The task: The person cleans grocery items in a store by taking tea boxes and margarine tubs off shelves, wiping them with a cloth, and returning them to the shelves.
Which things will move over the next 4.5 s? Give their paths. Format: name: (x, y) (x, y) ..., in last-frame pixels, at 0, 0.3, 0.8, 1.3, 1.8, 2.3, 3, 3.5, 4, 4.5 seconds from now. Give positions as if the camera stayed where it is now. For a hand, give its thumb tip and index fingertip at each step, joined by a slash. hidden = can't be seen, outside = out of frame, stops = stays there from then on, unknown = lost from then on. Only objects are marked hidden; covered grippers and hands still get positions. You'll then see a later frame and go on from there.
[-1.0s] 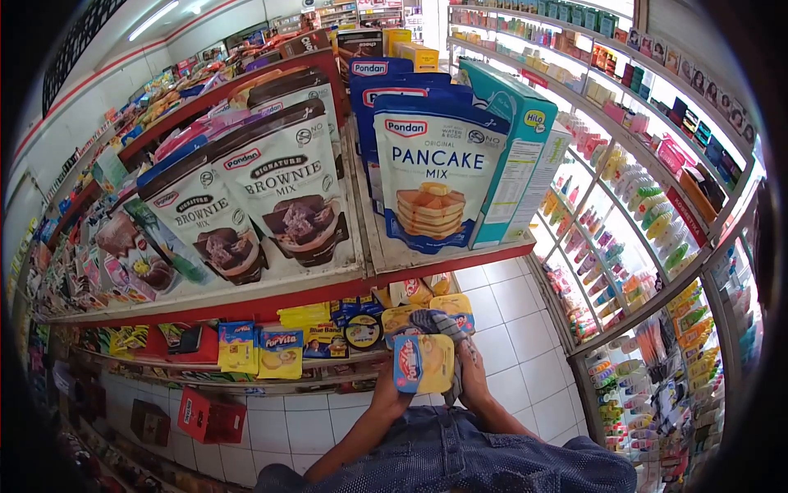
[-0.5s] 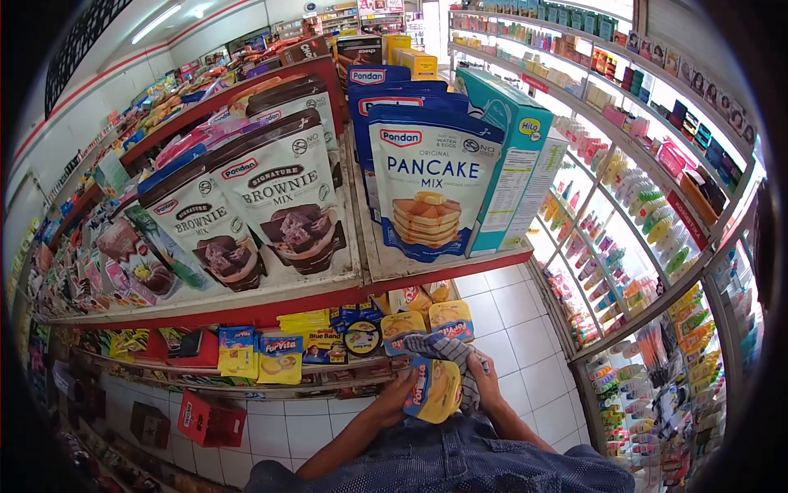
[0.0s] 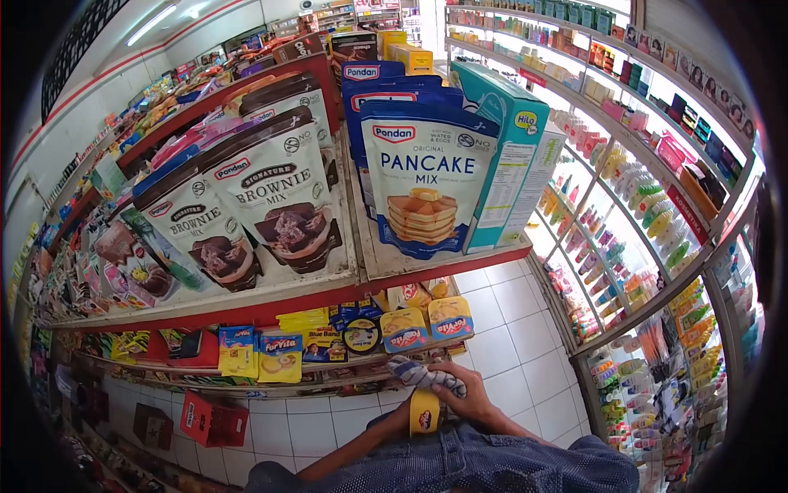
yellow ForVita margarine tub: (425, 412) (424, 405) (440, 363) (465, 318) (460, 316) (452, 309) stops
yellow ForVita margarine tub: (404, 330) (404, 330) (404, 330) (404, 330) (404, 330) (404, 330) (409, 328) (443, 372) (413, 362) (430, 352)
gray checkered cloth: (425, 376) (427, 368) (459, 407) (519, 356) (509, 362) (507, 360) (498, 361) (463, 336) (456, 404) (429, 378)
left hand: (433, 389)/(443, 383) (415, 383)/(435, 386) (449, 376)/(422, 321) (480, 324)/(471, 294) (468, 338)/(456, 294) (439, 348)/(432, 311) (416, 351)/(404, 317) (449, 383)/(430, 352) (431, 388)/(412, 349) (435, 393)/(415, 337)
right hand: (433, 392)/(431, 370) (439, 380)/(439, 364) (466, 367)/(445, 372) (536, 347)/(517, 347) (523, 354)/(512, 357) (516, 353)/(515, 351) (505, 353)/(504, 352) (470, 346)/(460, 339) (452, 367)/(438, 370) (429, 388)/(426, 367)

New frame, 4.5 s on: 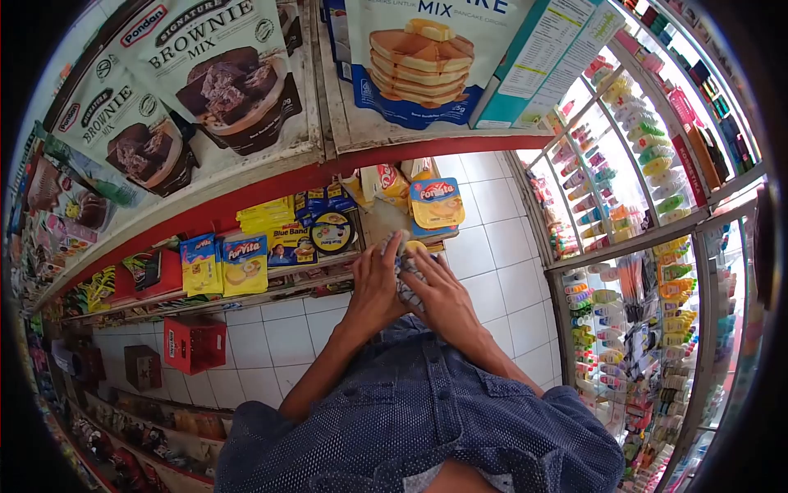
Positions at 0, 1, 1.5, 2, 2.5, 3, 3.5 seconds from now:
yellow ForVita margarine tub: (412, 254) (391, 235) (389, 220) stops
gray checkered cloth: (408, 281) (420, 300) (418, 306) (372, 269) (333, 209) stops
left hand: (416, 302)/(394, 235) (396, 260)/(390, 208) (400, 248)/(394, 213) (321, 339)/(315, 337) (325, 403)/(320, 392) (316, 399)/(315, 389) unknown
right hand: (410, 297)/(407, 272) (427, 301)/(433, 297) (423, 314)/(432, 303) (385, 291)/(376, 252) (318, 343)/(305, 328) (312, 398)/(312, 393) (385, 370)/(382, 364)

